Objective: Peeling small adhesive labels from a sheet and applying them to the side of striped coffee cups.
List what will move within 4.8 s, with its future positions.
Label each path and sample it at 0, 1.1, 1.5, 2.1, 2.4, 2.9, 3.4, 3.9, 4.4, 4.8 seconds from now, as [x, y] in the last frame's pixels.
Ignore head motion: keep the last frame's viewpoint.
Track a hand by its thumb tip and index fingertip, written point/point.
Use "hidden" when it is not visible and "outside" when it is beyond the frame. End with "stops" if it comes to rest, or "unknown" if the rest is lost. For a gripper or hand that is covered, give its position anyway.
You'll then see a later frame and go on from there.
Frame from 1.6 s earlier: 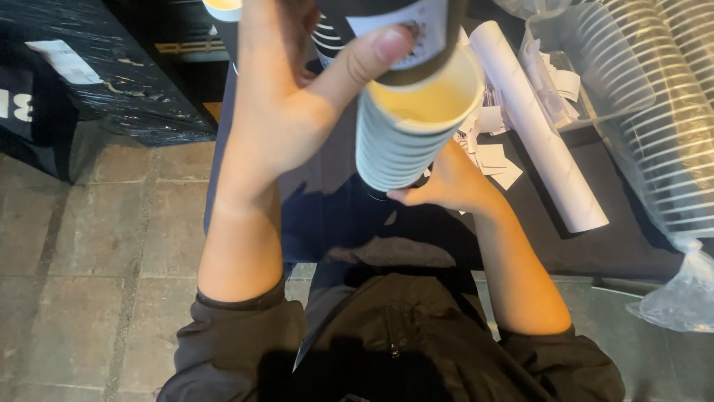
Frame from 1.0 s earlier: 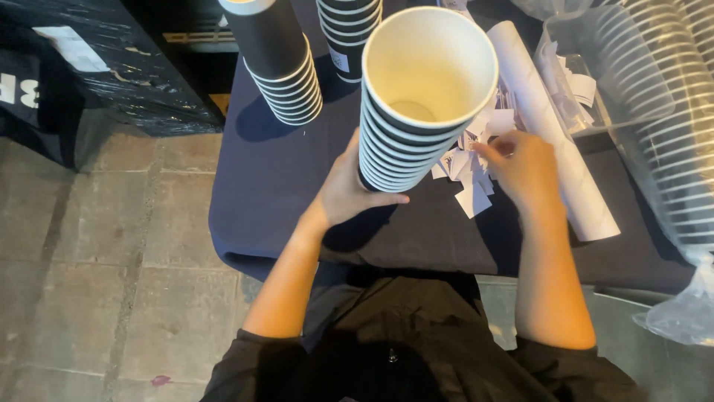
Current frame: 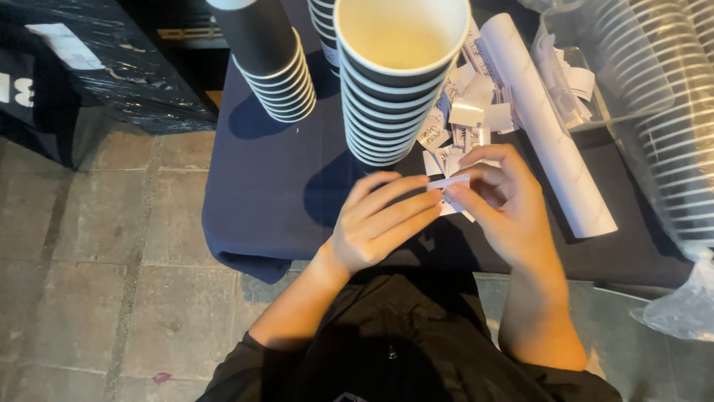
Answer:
tall stack of black paper cups: [393, 84] [393, 84] [393, 84] [393, 84] [393, 84] [390, 88] [426, 78] [433, 82] [422, 79] [428, 88]
small white logo label: [448, 182] [429, 174] [441, 173] [416, 178] [419, 173] [476, 185] [453, 204] [437, 177] [428, 172] [432, 182]
single black paper cup: [402, 25] [402, 25] [402, 25] [402, 25] [402, 25] [395, 39] hidden hidden hidden hidden
single black paper cup: hidden hidden hidden hidden hidden hidden [423, 158] [421, 169] [414, 169] [422, 182]
left hand: [436, 215]/[441, 215] [426, 193]/[441, 200] [443, 204]/[446, 192] [396, 179]/[396, 181] [412, 194]/[417, 205] [409, 170]/[336, 98] [422, 144]/[395, 88] [401, 131]/[429, 120] [392, 135]/[423, 120] [400, 150]/[427, 130]
right hand: [452, 188]/[465, 159] [438, 206]/[443, 199] [446, 195]/[450, 197] [482, 176]/[488, 177] [506, 162]/[498, 166] [480, 182]/[479, 185] [463, 193]/[458, 196] [445, 174]/[454, 178] [437, 166]/[453, 173] [440, 158]/[469, 171]

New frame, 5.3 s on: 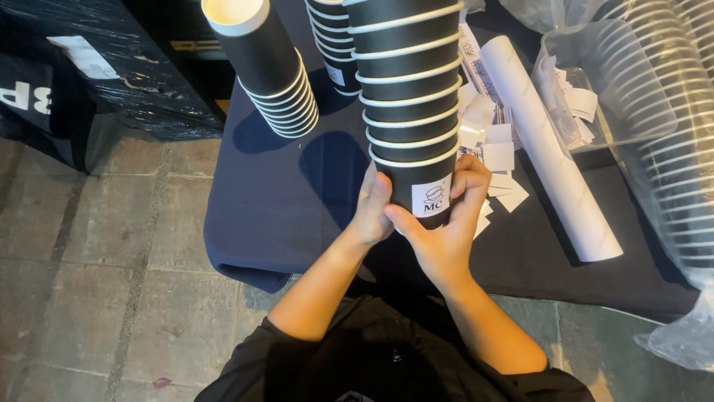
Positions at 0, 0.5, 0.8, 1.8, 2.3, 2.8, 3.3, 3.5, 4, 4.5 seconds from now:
tall stack of black paper cups: [411, 106] [415, 116] [530, 112] [445, 183] [463, 57] outside [405, 31] stops
short stack of black paper cups: [267, 69] [267, 69] [267, 69] [267, 69] [267, 69] [267, 69] [313, 98] [342, 129] [432, 149] [377, 124]
small white logo label: [432, 197] [420, 219] hidden hidden hidden hidden hidden hidden hidden hidden
single black paper cup: [417, 195] [413, 219] [428, 207] hidden hidden hidden hidden hidden hidden hidden
left hand: [380, 170]/[410, 128] [369, 195]/[394, 161] [457, 245]/[419, 118] unknown
right hand: [396, 209]/[460, 199] [465, 199]/[472, 180] [429, 201]/[482, 137] [439, 225]/[435, 155] [445, 160]/[461, 63] [386, 69]/outside [403, 130]/[419, 60] [385, 220]/[396, 113] [468, 168]/[510, 50] [442, 149]/[447, 138]

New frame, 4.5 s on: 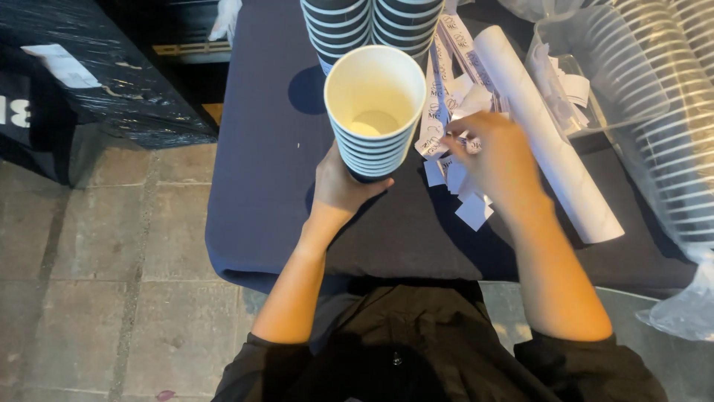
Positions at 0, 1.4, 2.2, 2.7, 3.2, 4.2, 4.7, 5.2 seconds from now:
short stack of black paper cups: [374, 117] [375, 107] [375, 107] [375, 107] [375, 107] [375, 107] [383, 109] [400, 105]
small white logo label: hidden [439, 168] [444, 166] [443, 165] [442, 185] [434, 229] [461, 188] [423, 185]
single black paper cup: hidden hidden hidden hidden hidden hidden [395, 185] [410, 180]
left hand: [391, 183]/[349, 125] [446, 182]/[453, 178] [452, 177]/[457, 169] [452, 174]/[456, 168] [436, 194]/[434, 190] [417, 236]/[424, 238] [404, 181]/[374, 132] [401, 156]/[400, 133]
right hand: [441, 140]/[446, 128] [458, 192]/[458, 185] [453, 196]/[455, 193] [453, 198]/[453, 191] [461, 186]/[466, 184] [449, 222]/[452, 217] [464, 186]/[479, 173] [433, 183]/[465, 170]

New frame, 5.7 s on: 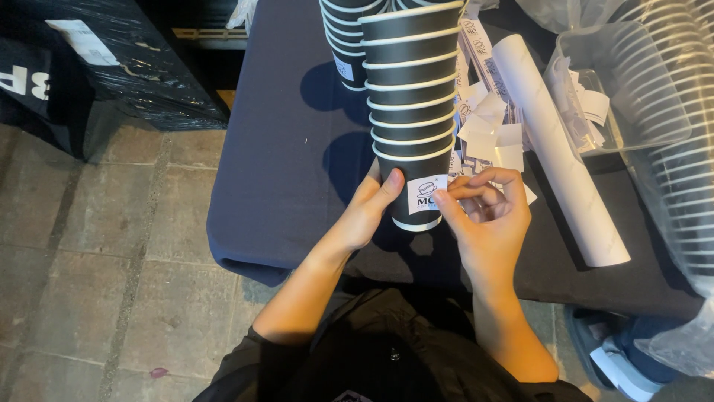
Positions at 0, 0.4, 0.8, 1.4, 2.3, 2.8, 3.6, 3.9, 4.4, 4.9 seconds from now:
short stack of black paper cups: [413, 114] [425, 133] [421, 131] [496, 180] [404, 184] [394, 132] [383, 106] stops
small white logo label: [426, 194] [433, 210] [427, 210] hidden hidden hidden hidden hidden hidden hidden
small white logo label: hidden hidden hidden hidden hidden hidden [472, 137] [436, 192] [421, 187] [424, 195]
single black paper cup: [415, 192] [430, 208] [422, 209] [409, 224] [365, 90] [397, 111] [385, 81] stops
left hand: [404, 171]/[406, 137] [409, 181]/[430, 159] [404, 202]/[417, 156] [441, 254]/[419, 172] [406, 162]/[287, 32] [407, 194]/[360, 120] [394, 183]/[343, 140] [429, 205]/[417, 193] [422, 202]/[427, 206] [425, 212]/[434, 211]
right hand: [434, 191]/[473, 181] [469, 184]/[475, 181] [412, 220]/[461, 193] [417, 203]/[438, 155] [379, 217]/[405, 132] [461, 124]/[470, 109] [484, 136]/[485, 124] [450, 186]/[444, 172] [432, 208]/[435, 202] [435, 218]/[439, 213]

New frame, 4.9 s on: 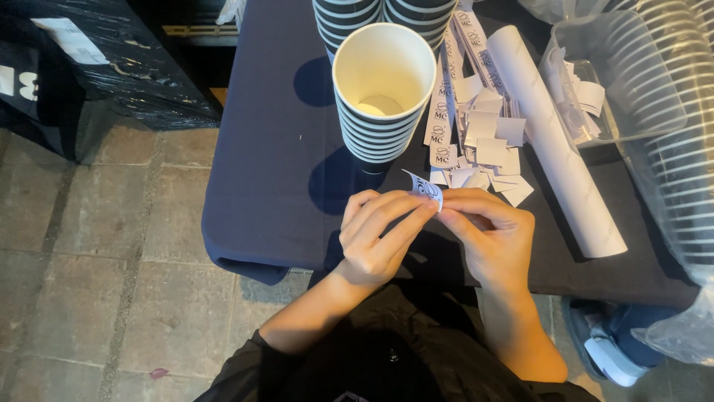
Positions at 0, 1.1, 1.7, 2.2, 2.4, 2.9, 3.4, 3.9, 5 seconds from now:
short stack of black paper cups: [382, 98] [382, 98] [382, 98] [382, 98] [382, 98] [382, 98] [382, 98] [398, 107] [410, 121]
small white logo label: [425, 189] [428, 188] [426, 189] [431, 191] [413, 197] [392, 188] [436, 186] [439, 189] [425, 208]
single black paper cup: hidden hidden hidden hidden hidden hidden hidden [406, 189] [414, 206]
left hand: [427, 206]/[436, 204] [428, 203]/[439, 202] [427, 207]/[437, 204] [435, 215]/[431, 206] [414, 207]/[411, 208] [387, 202]/[386, 209] [400, 207]/[344, 163] [391, 166]/[390, 129] [392, 183]/[400, 143]
right hand: [437, 211]/[440, 207] [441, 210]/[445, 202] [440, 214]/[443, 206] [436, 209]/[441, 205] [434, 207]/[439, 202] [477, 176]/[481, 163] [449, 183]/[457, 190] [451, 186]/[448, 193] [420, 195]/[453, 198]

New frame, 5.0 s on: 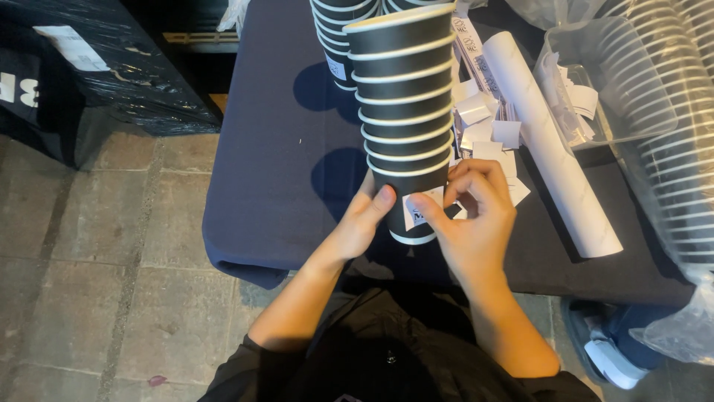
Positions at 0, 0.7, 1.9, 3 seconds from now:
short stack of black paper cups: [406, 123] [409, 123] [566, 159] [386, 138]
single black paper cup: [411, 207] [409, 212] [387, 201] [390, 118]
left hand: [390, 184]/[397, 144] [384, 187]/[399, 148] [389, 259]/[389, 171] [400, 190]/[356, 101]
right hand: [417, 195]/[448, 198] [411, 224]/[455, 197] [498, 199]/[546, 130] [383, 194]/[398, 142]

